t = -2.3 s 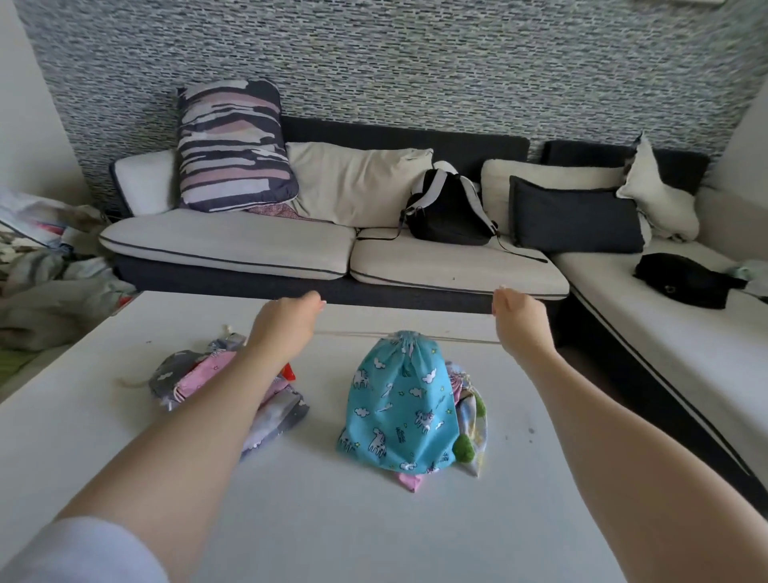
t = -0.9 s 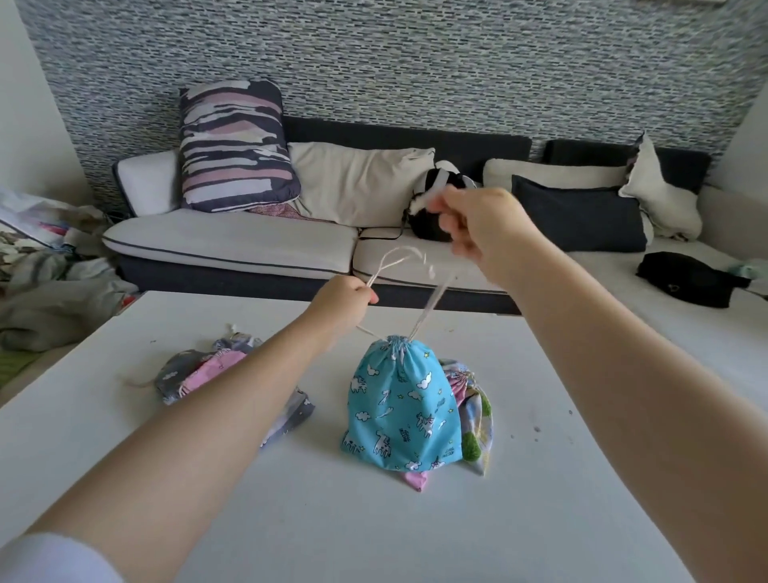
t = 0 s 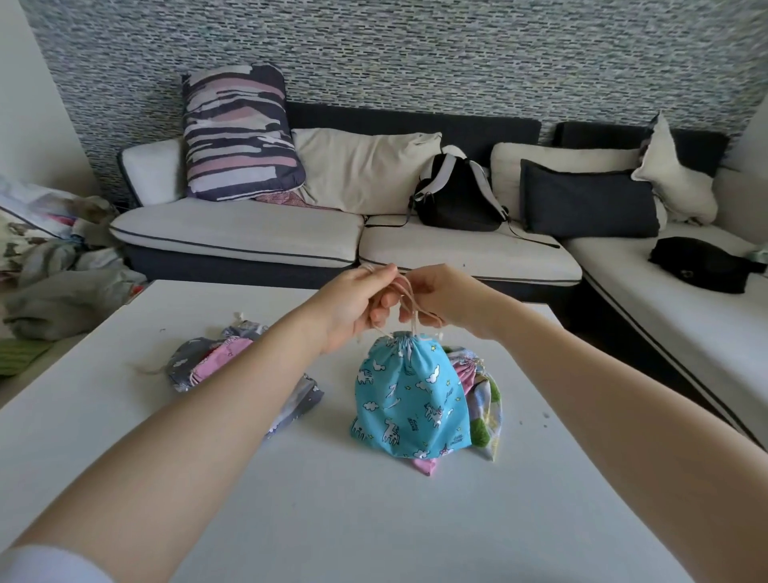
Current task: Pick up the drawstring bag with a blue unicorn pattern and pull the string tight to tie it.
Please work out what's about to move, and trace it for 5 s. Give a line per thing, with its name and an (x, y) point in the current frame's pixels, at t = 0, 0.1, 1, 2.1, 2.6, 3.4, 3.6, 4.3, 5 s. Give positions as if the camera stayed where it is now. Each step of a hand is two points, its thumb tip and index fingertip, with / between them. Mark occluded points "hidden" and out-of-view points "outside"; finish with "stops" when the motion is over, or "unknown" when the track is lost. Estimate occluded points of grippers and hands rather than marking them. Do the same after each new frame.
blue unicorn drawstring bag: (410, 399) (411, 401) (417, 397) (422, 406) (424, 415) (411, 412) (415, 413) (423, 421) (417, 414)
left hand: (398, 269)/(403, 292) (399, 272)/(406, 293) (419, 303)/(439, 300) (345, 305)/(367, 319) (383, 357)/(379, 341) (409, 311)/(418, 327) (428, 320)/(434, 349) (420, 330)/(412, 356) (408, 320)/(413, 340)
right hand: (410, 303)/(391, 311) (411, 310)/(397, 320) (415, 269)/(406, 272) (502, 311)/(498, 311) (451, 318)/(441, 335) (409, 304)/(403, 333) (399, 300)/(416, 336) (393, 265)/(384, 298) (405, 337)/(403, 323)

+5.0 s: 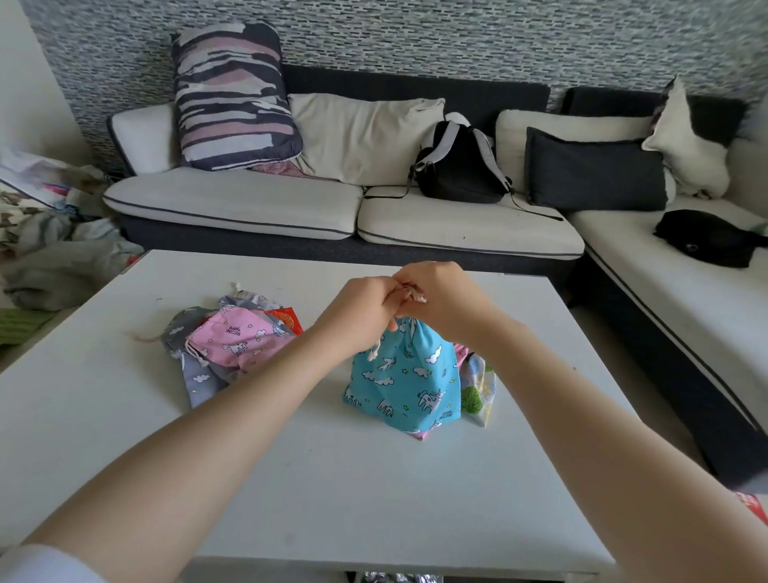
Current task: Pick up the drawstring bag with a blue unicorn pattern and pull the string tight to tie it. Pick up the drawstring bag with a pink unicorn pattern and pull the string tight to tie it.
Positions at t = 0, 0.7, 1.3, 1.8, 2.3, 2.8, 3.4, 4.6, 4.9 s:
blue unicorn drawstring bag: (407, 377) (401, 370) (403, 372) (404, 378) (405, 386) (405, 374) (414, 371) (440, 362) (440, 362)
pink unicorn drawstring bag: (238, 340) (238, 340) (238, 340) (238, 340) (238, 340) (238, 340) (238, 340) (251, 341) (261, 338)
left hand: (399, 284)/(404, 305) (400, 285)/(399, 282) (417, 285)/(406, 275) (379, 302)/(359, 321) (345, 300)/(348, 295) (383, 264)/(379, 281) (406, 278)/(418, 249) (231, 336)/(217, 321) (260, 313)/(270, 308)
right hand: (396, 301)/(394, 288) (405, 294)/(405, 305) (418, 287)/(418, 294) (444, 297)/(426, 287) (455, 319)/(448, 327) (446, 276)/(455, 285) (431, 296)/(434, 275) (333, 340)/(328, 335) (313, 333)/(311, 319)

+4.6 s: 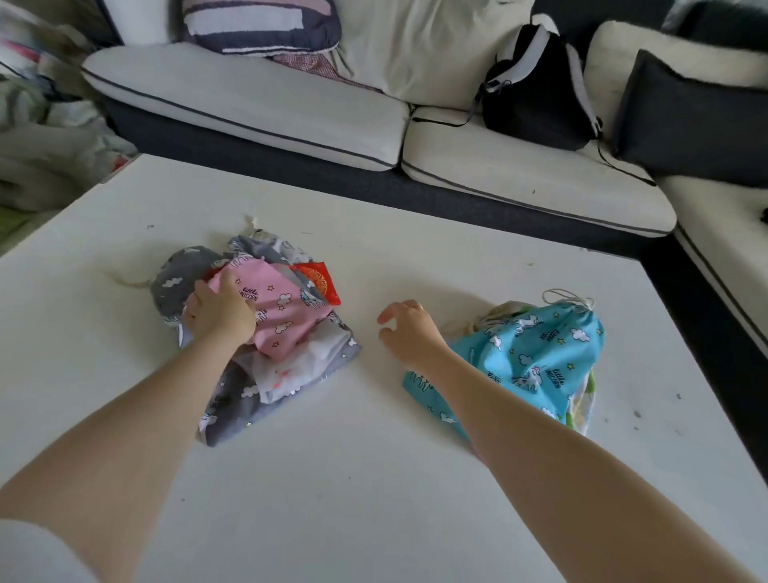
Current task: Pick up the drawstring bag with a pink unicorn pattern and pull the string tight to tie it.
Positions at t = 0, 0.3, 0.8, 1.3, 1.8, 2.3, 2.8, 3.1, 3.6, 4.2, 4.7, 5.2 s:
pink unicorn drawstring bag: (271, 307) (292, 316) (433, 386) (530, 421) (562, 457) (537, 476) outside outside (597, 579) outside (576, 564) (564, 566)
left hand: (246, 300)/(227, 276) (290, 279)/(304, 273) (454, 322)/(472, 317) (491, 346)/(475, 337) (477, 389)/(447, 402) (382, 305)/(392, 340) (662, 353)/(614, 387) (622, 418)/(616, 437) (553, 409)/(577, 440) (578, 421)/(596, 469) (540, 417)/(531, 442) (581, 432)/(600, 456)
right hand: (388, 329)/(378, 318) (360, 315)/(357, 292) (463, 281)/(438, 315) (548, 366)/(554, 342) (642, 373)/(646, 388) (664, 385)/(708, 412) (578, 386)/(584, 397) (658, 347)/(649, 372) (671, 364)/(645, 371) (566, 461)/(548, 449) (565, 428)/(545, 430) (580, 408)/(591, 395)

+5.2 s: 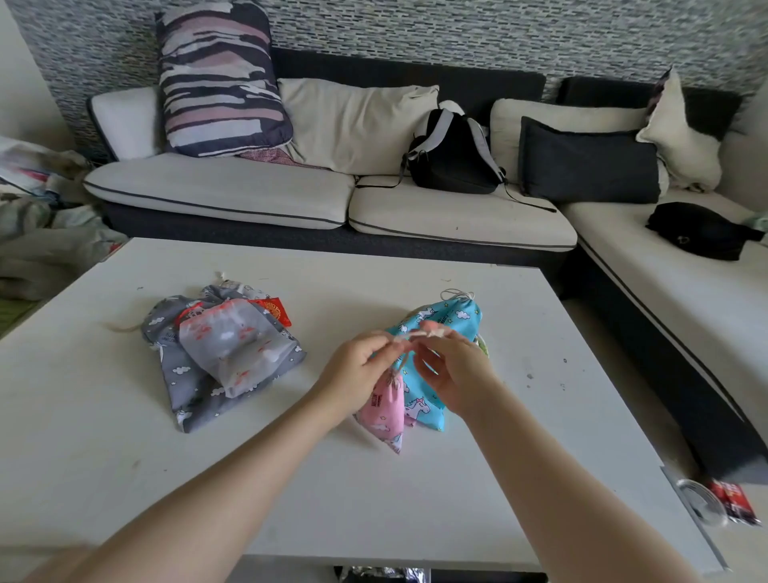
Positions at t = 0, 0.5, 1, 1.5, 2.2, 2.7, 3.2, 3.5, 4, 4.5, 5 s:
pink unicorn drawstring bag: (384, 410) (391, 418) (399, 417) (404, 420) (407, 388) (394, 396) (400, 412) (403, 404) (390, 409) (398, 403) (393, 398)
left hand: (401, 342)/(413, 355) (349, 330)/(358, 336) (350, 355)/(360, 364) (383, 343)/(360, 370) (409, 327)/(422, 340) (395, 326)/(388, 350) (400, 337)/(390, 364) (398, 338)/(403, 357) (400, 330)/(399, 352) (388, 350)/(386, 349) (388, 329)/(381, 313)
right hand: (418, 340)/(417, 327) (448, 345)/(443, 330) (419, 341)/(418, 352) (394, 356)/(415, 374) (396, 305)/(396, 330) (443, 307)/(416, 270) (411, 306)/(382, 284) (413, 335)/(401, 333) (397, 344)/(392, 326) (399, 349)/(399, 351) (403, 334)/(400, 339)

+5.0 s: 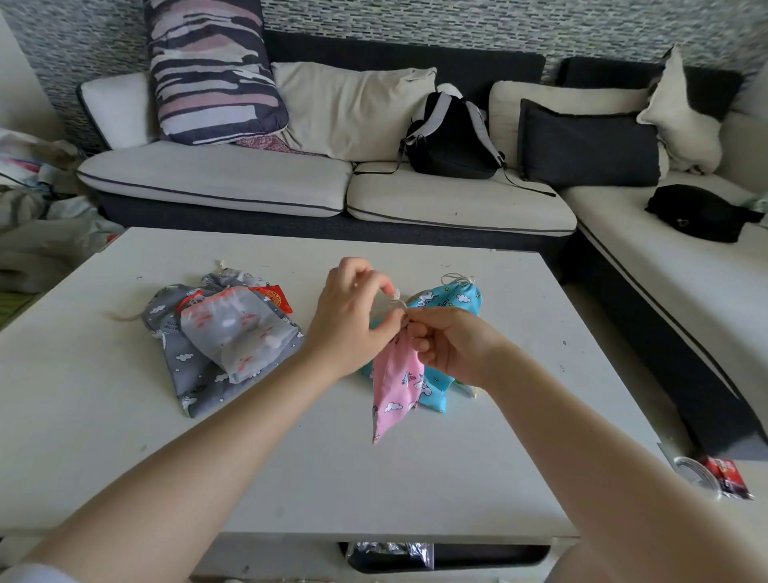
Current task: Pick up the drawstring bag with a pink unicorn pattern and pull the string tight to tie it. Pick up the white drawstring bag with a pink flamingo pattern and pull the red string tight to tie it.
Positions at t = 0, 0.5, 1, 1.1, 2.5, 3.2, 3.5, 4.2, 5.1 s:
pink unicorn drawstring bag: (396, 379) (382, 373) (373, 354) (380, 344) (428, 389) stops
white flamingo drawstring bag with red string: (236, 331) (236, 331) (236, 331) (236, 331) (229, 325) (323, 322) (352, 335) (416, 317) (421, 338)
left hand: (391, 311)/(383, 295) (373, 317)/(357, 327) (357, 295)/(360, 304) (378, 287)/(390, 291) (303, 335)/(276, 324) (332, 351)/(340, 349) (321, 312)/(318, 313) (388, 253)/(399, 260) (344, 253)/(348, 271)
right hand: (406, 316)/(402, 321) (420, 325)/(417, 318) (406, 325)/(407, 332) (411, 315)/(411, 330) (411, 330)/(394, 320) (331, 325)/(333, 336) (360, 337)/(360, 328) (457, 271)/(445, 278) (509, 278)/(511, 278)

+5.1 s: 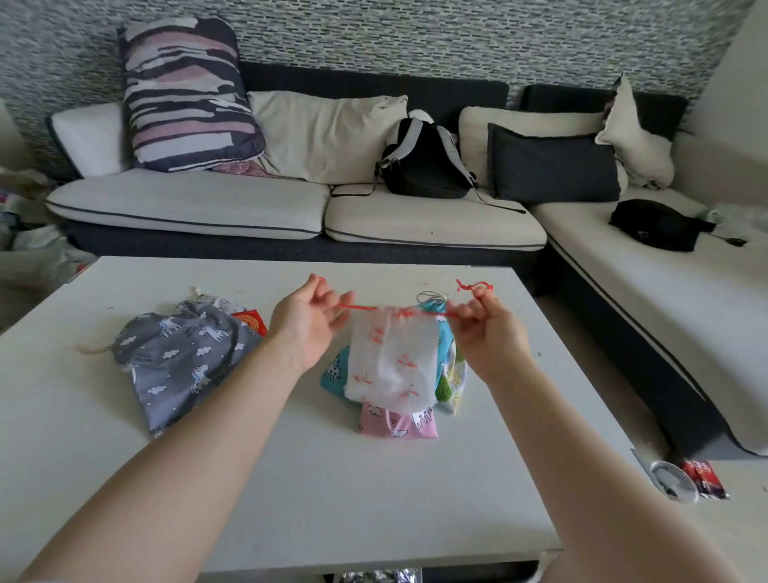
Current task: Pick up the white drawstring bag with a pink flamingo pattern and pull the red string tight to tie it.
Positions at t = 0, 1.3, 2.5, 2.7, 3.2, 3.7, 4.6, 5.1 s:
white flamingo drawstring bag with red string: (392, 358) (378, 408) (364, 422) (341, 419) (350, 429) (357, 421) (353, 438) (376, 422)
left hand: (316, 277)/(319, 295) (387, 309)/(387, 318) (375, 329)/(369, 346) (365, 332)/(371, 347) (374, 349)/(383, 348) (355, 345)/(355, 337) (378, 361)/(385, 353) (331, 319)/(336, 326)
right hand: (476, 295)/(477, 296) (397, 291)/(384, 302) (372, 351)/(359, 340) (378, 340)/(381, 345) (379, 360)/(368, 348) (366, 359)/(367, 365) (377, 349)/(374, 347) (419, 334)/(414, 326)

